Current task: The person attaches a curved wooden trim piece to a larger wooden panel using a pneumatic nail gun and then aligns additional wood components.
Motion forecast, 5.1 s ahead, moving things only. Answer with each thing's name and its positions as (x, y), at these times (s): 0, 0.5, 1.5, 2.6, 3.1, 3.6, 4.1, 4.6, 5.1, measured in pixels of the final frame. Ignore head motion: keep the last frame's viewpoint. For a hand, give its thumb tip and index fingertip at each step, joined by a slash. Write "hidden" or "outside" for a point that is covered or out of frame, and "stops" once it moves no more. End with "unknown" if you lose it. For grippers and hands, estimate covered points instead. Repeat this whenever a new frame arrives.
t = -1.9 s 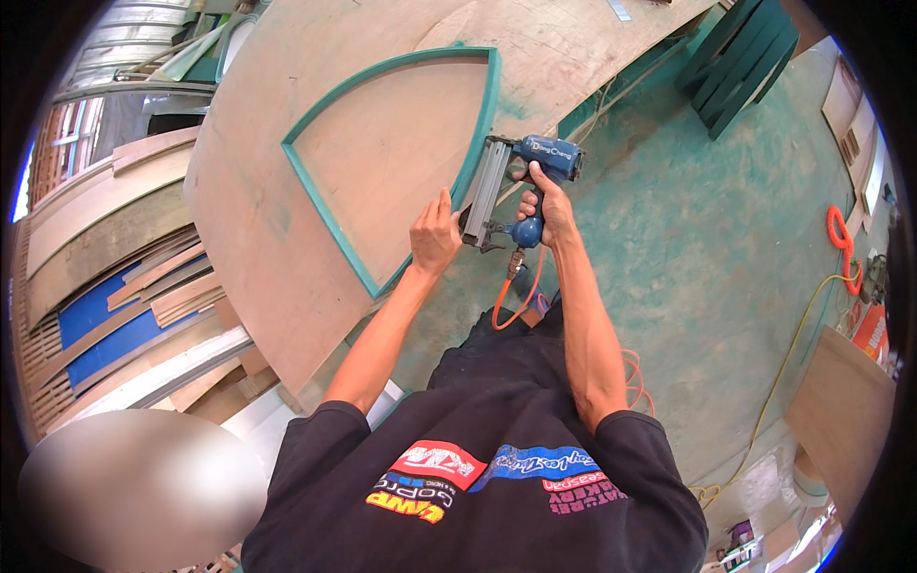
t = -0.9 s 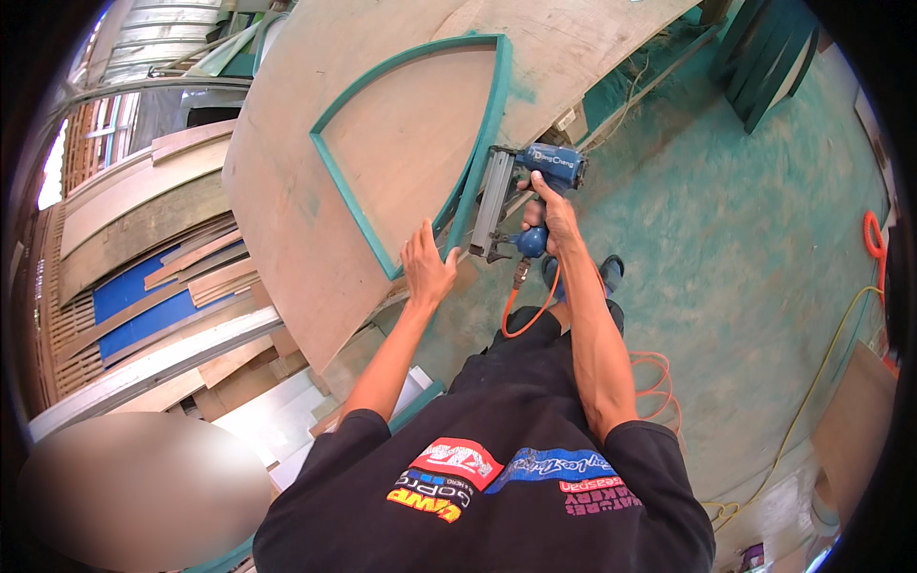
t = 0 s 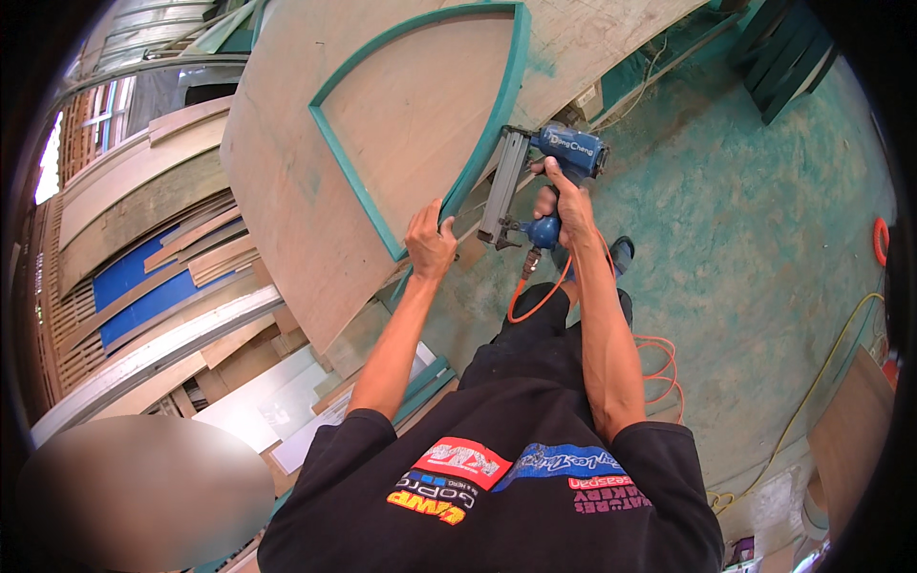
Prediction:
curved plywood panel with green trim: (423, 119) (424, 104) (428, 81) (425, 85) (435, 74) (442, 106) (434, 117) stops
blue pneumatic nail gun: (542, 175) (544, 175) (549, 170) (546, 173) (544, 192) (565, 192) (559, 192) (551, 181) (542, 190)
left hand: (449, 220)/(439, 198) (453, 209)/(443, 185) (467, 170)/(456, 145) (464, 170)/(453, 145) (455, 192)/(440, 162) (434, 218)/(425, 202) (428, 216)/(421, 213) stops
right hand: (550, 160)/(536, 169) (548, 157)/(534, 170) (545, 166)/(535, 167) (540, 172)/(530, 174) (541, 190)/(527, 188) (567, 209)/(550, 195) (543, 208)/(545, 190) (533, 193)/(538, 184) (523, 202)/(531, 186)

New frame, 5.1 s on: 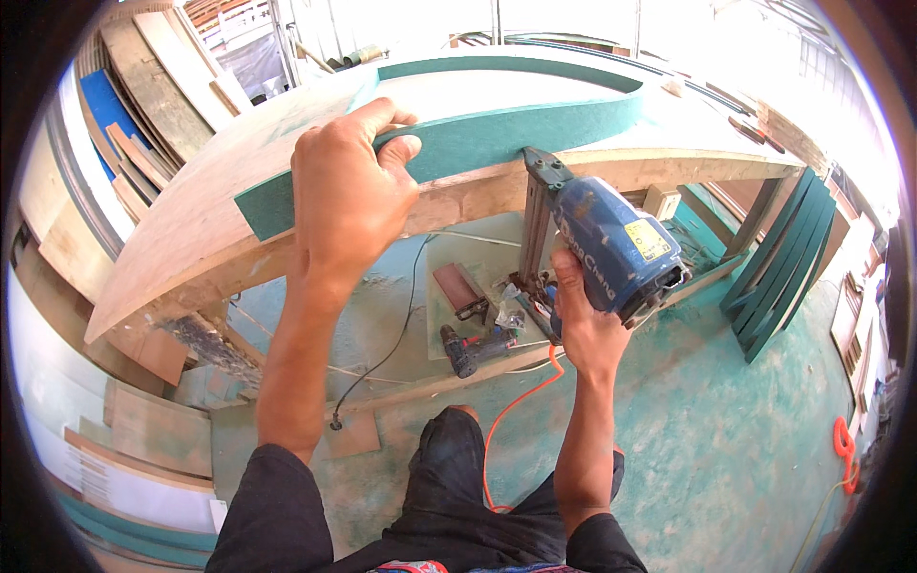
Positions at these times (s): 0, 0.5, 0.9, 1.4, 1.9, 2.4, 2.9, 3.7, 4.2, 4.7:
curved plywood panel with green trim: (480, 103) (475, 102) (467, 105) (440, 112) (431, 106) (424, 110) (422, 105) (420, 108) (419, 104) (415, 102)
blue pneumatic nail gun: (596, 246) (571, 252) (572, 257) (553, 285) (522, 277) (516, 281) (509, 292) (486, 287) (483, 278) (478, 300)
left hand: (405, 143)/(406, 125) (410, 142)/(411, 125) (414, 141)/(413, 130) (342, 172)/(354, 141) (328, 175)/(355, 135) (324, 181)/(344, 143) (332, 189)/(362, 145) (340, 179)/(367, 143) (339, 177)/(368, 141) (335, 190)/(369, 128)
right hand: (553, 261)/(571, 247) (529, 273)/(544, 255) (520, 274)/(545, 255) (498, 309)/(524, 290) (471, 308)/(501, 284) (466, 315)/(490, 298) (456, 333)/(480, 312) (434, 322)/(464, 306) (433, 313)/(465, 293) (435, 344)/(457, 324)

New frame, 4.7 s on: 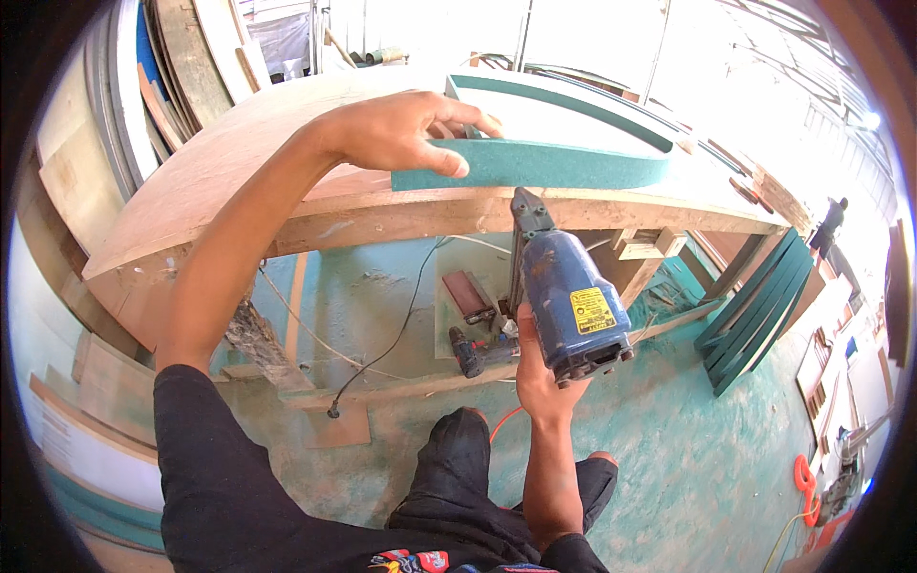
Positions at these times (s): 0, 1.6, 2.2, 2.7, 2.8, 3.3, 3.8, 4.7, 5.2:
curved plywood panel with green trim: (545, 126) (543, 129) (539, 126) (523, 113) (525, 111) (536, 112) (532, 111) (537, 112) (546, 116)
blue pneumatic nail gun: (565, 289) (533, 277) (551, 275) (577, 265) (583, 266) (602, 287) (568, 253) (559, 254) (570, 271)
left hand: (464, 175)/(491, 133) (438, 183)/(479, 130) (443, 175)/(467, 118) (437, 155)/(440, 143) (437, 157)/(442, 145) (442, 158)/(442, 133) (442, 156)/(438, 141) (444, 164)/(442, 164) (443, 161)/(443, 161)
right hand: (523, 322)/(542, 307) (490, 336)/(524, 291) (546, 309)/(569, 252) (604, 287)/(592, 216) (604, 287)/(599, 219) (617, 301)/(615, 229) (593, 277)/(583, 201) (595, 286)/(576, 200) (602, 302)/(585, 216)

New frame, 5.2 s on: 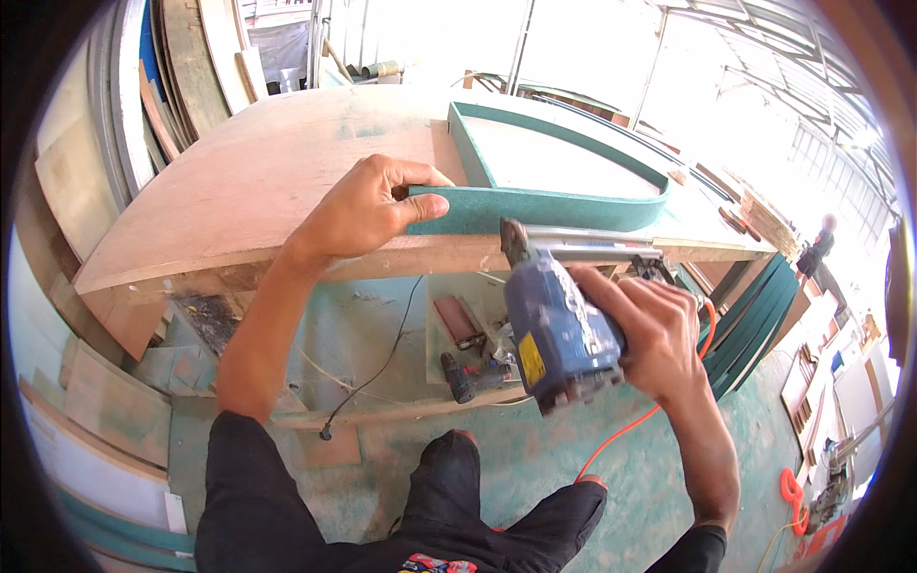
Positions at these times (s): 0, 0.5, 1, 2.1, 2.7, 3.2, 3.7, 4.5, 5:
curved plywood panel with green trim: (549, 166) (545, 170) (552, 173) (556, 154) (529, 156) (514, 175) (503, 177) (526, 171) (508, 210)
blue pneumatic nail gun: (565, 318) (564, 395) (558, 414) (754, 473) (780, 500) (796, 366) (762, 246) (757, 240) (740, 205)
left hand: (448, 209)/(446, 206) (446, 207)/(437, 209) (447, 209)/(437, 195) (417, 262)/(417, 237) (494, 225)/(484, 306) (476, 279)/(499, 305) (491, 290)/(478, 332) (538, 281)/(502, 309) (451, 317)/(433, 354)
right hand: (593, 344)/(582, 269) (572, 426)/(569, 384) (554, 448)/(560, 426) (677, 534)/(677, 544) (745, 525)/(744, 529) (790, 395)/(798, 403) (755, 254)/(763, 256) (752, 247)/(757, 252) (731, 224)/(725, 224)

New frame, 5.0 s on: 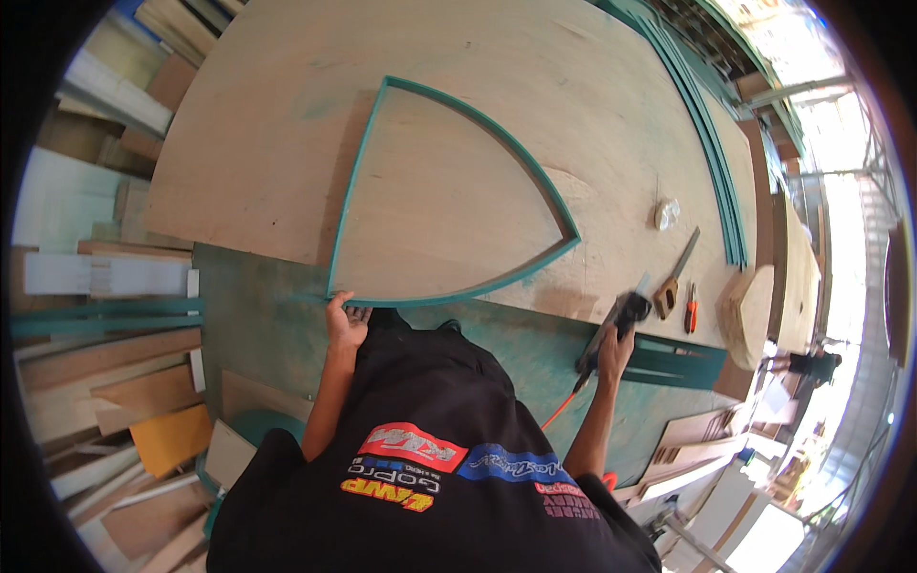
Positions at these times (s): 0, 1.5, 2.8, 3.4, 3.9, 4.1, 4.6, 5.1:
curved plywood panel with green trim: (440, 203) (396, 171) (523, 149) (519, 154) (521, 151) (526, 137) (521, 150) (524, 160)
blue pneumatic nail gun: (616, 327) (620, 250) stops
left hand: (346, 291)/(348, 286) (244, 150)/(258, 127) (466, 13)/outside (463, 11)/outside (463, 13)/outside (464, 12)/outside (493, 16)/(491, 16) (474, 14)/outside
right hand: (610, 322)/(617, 314) (552, 248)/(551, 241) (567, 277)/(598, 244) (567, 272)/(594, 241) (563, 271)/(602, 237) (560, 263)/(606, 239) (571, 265)/(613, 248) (575, 267)/(609, 240)

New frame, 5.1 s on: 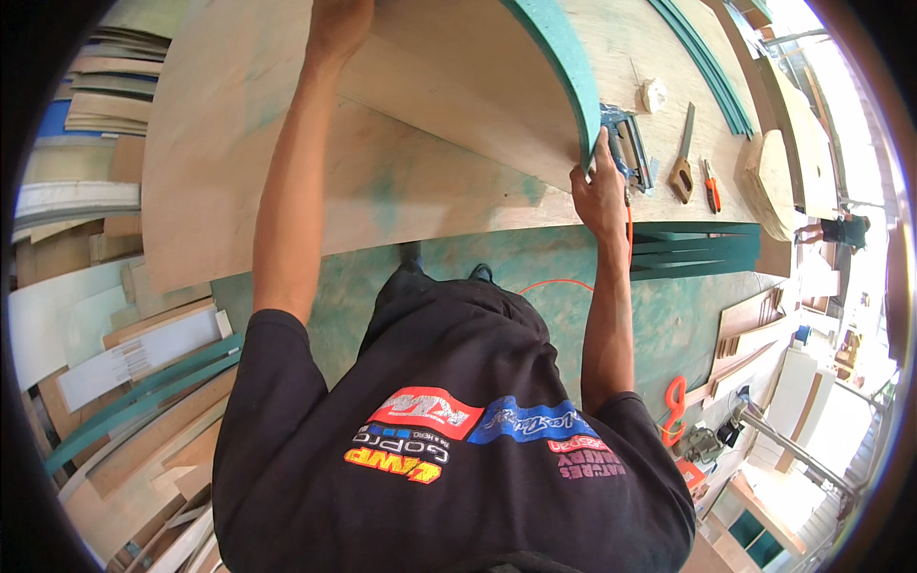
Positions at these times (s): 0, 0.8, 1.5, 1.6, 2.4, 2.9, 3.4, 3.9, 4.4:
curved plywood panel with green trim: (480, 74) (500, 64) (460, 157) (471, 165) (484, 167) (477, 169) (502, 201) (485, 180) (472, 176)
left hand: outside outside (477, 23)/(425, 47) (483, 37)/(433, 58) (493, 90)/(466, 66) (442, 88)/(406, 100) (466, 133)/(443, 124) (447, 123)/(432, 99) (447, 116)/(424, 98)
right hand: (577, 168)/(602, 131) (560, 181)/(600, 153) (551, 223)/(560, 202) (559, 226)/(566, 208) (567, 231)/(572, 226) (561, 246)/(547, 258) (591, 267)/(571, 272) (553, 262)/(540, 270) (568, 258)/(559, 268)

